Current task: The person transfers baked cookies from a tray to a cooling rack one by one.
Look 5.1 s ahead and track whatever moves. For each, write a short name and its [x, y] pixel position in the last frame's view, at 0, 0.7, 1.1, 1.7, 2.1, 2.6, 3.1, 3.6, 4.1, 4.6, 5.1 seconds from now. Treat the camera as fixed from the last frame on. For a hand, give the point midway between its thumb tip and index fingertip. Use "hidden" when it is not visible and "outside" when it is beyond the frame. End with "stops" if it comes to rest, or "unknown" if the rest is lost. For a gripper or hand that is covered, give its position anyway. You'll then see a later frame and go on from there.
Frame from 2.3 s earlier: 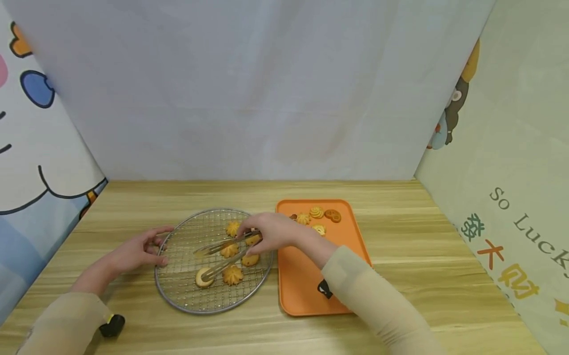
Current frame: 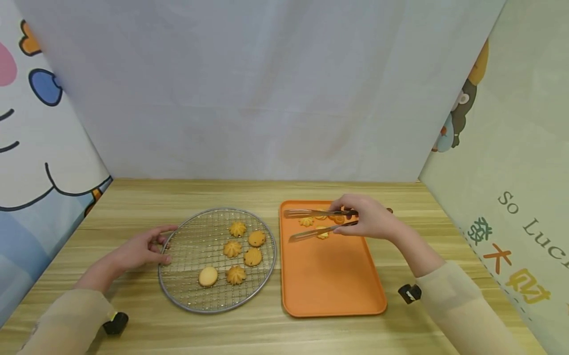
metal tongs: [329, 221] [346, 225] [352, 227] [353, 228] [353, 228] [352, 228] [352, 228] [349, 225] [344, 217] [337, 209] [325, 201]
pale ring-shaped cookie: [323, 234] [323, 234] [323, 234] [323, 234] [323, 234] [320, 231] [320, 231] [318, 227] [313, 221] [303, 213] [287, 207]
right hand: [325, 220] [341, 225] [344, 227] [346, 227] [346, 228] [346, 229] [345, 228] [343, 224] [340, 218] [333, 209] [321, 203]

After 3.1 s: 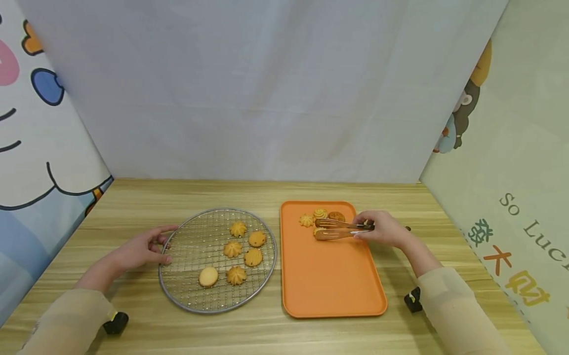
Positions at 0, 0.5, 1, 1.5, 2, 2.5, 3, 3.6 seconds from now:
metal tongs: [352, 229] [350, 225] [345, 218] [338, 209] [325, 202] [309, 197] [288, 197] [262, 209]
pale ring-shaped cookie: [320, 232] [318, 228] [313, 222] [303, 214] [288, 208] [270, 203] [250, 204] [224, 216]
right hand: [346, 229] [343, 225] [340, 219] [334, 210] [322, 204] [306, 198] [287, 197] [263, 208]

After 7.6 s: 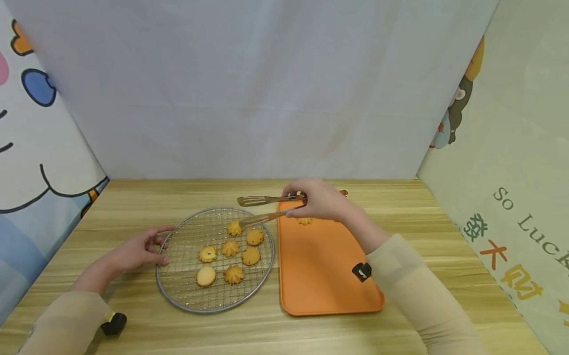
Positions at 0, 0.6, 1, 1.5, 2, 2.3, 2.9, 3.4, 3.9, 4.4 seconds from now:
metal tongs: [281, 206] [310, 202] [322, 205] [330, 211] [333, 214] [332, 214] [332, 214] [332, 216] [332, 215] [329, 209]
right hand: [281, 206] [306, 203] [316, 207] [322, 211] [326, 214] [325, 214] [326, 215] [326, 216] [326, 215] [323, 209]

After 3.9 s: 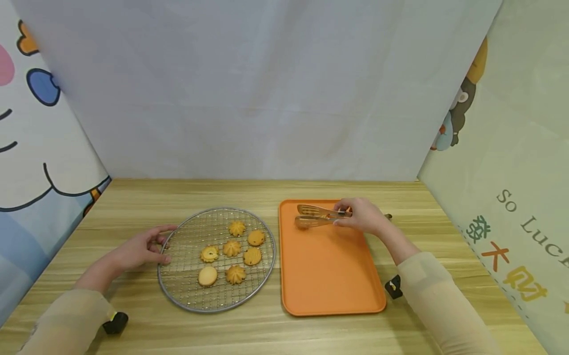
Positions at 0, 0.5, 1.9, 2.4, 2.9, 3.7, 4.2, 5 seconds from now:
metal tongs: [334, 216] [332, 210] [296, 191] [279, 193] [260, 197] [247, 212] [246, 221] [246, 223]
golden star-shaped cookie: [302, 219] [300, 212] [262, 193] [245, 195] [225, 199] [217, 217] [216, 227] [216, 229]
right hand: [328, 216] [325, 211] [292, 191] [276, 193] [259, 197] [247, 211] [243, 218] [245, 220]

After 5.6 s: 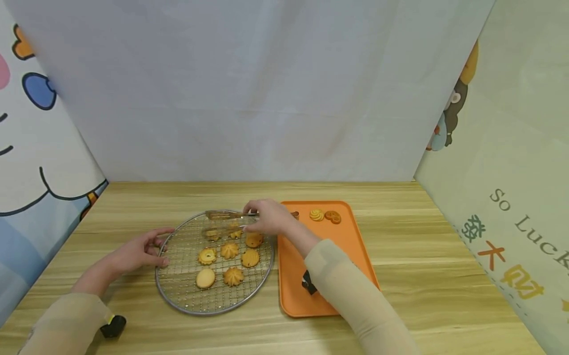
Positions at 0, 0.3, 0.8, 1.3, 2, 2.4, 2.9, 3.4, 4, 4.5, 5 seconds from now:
metal tongs: [244, 221] [246, 216] [256, 206] [273, 197] [304, 195] [321, 193] [339, 197] [345, 208] [347, 212] stops
right hand: [242, 220] [246, 215] [255, 207] [272, 198] [299, 195] [316, 194] [332, 199] [338, 208] [338, 213] stops

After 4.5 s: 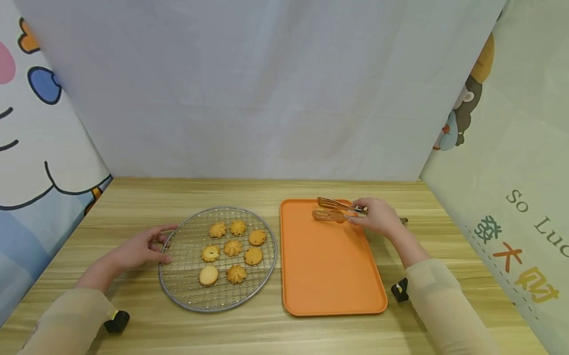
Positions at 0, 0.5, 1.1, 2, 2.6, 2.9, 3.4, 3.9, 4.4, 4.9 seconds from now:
metal tongs: [351, 213] [351, 213] [351, 214] [348, 209] [343, 203] [334, 198] [318, 192] [300, 193] [279, 203] [257, 218]
yellow swirl cookie: [321, 213] [321, 212] [321, 212] [317, 207] [309, 200] [301, 196] [282, 192] [262, 193] [239, 205] [216, 224]
right hand: [342, 212] [342, 213] [342, 213] [339, 209] [334, 202] [327, 197] [312, 193] [297, 194] [277, 203] [256, 216]

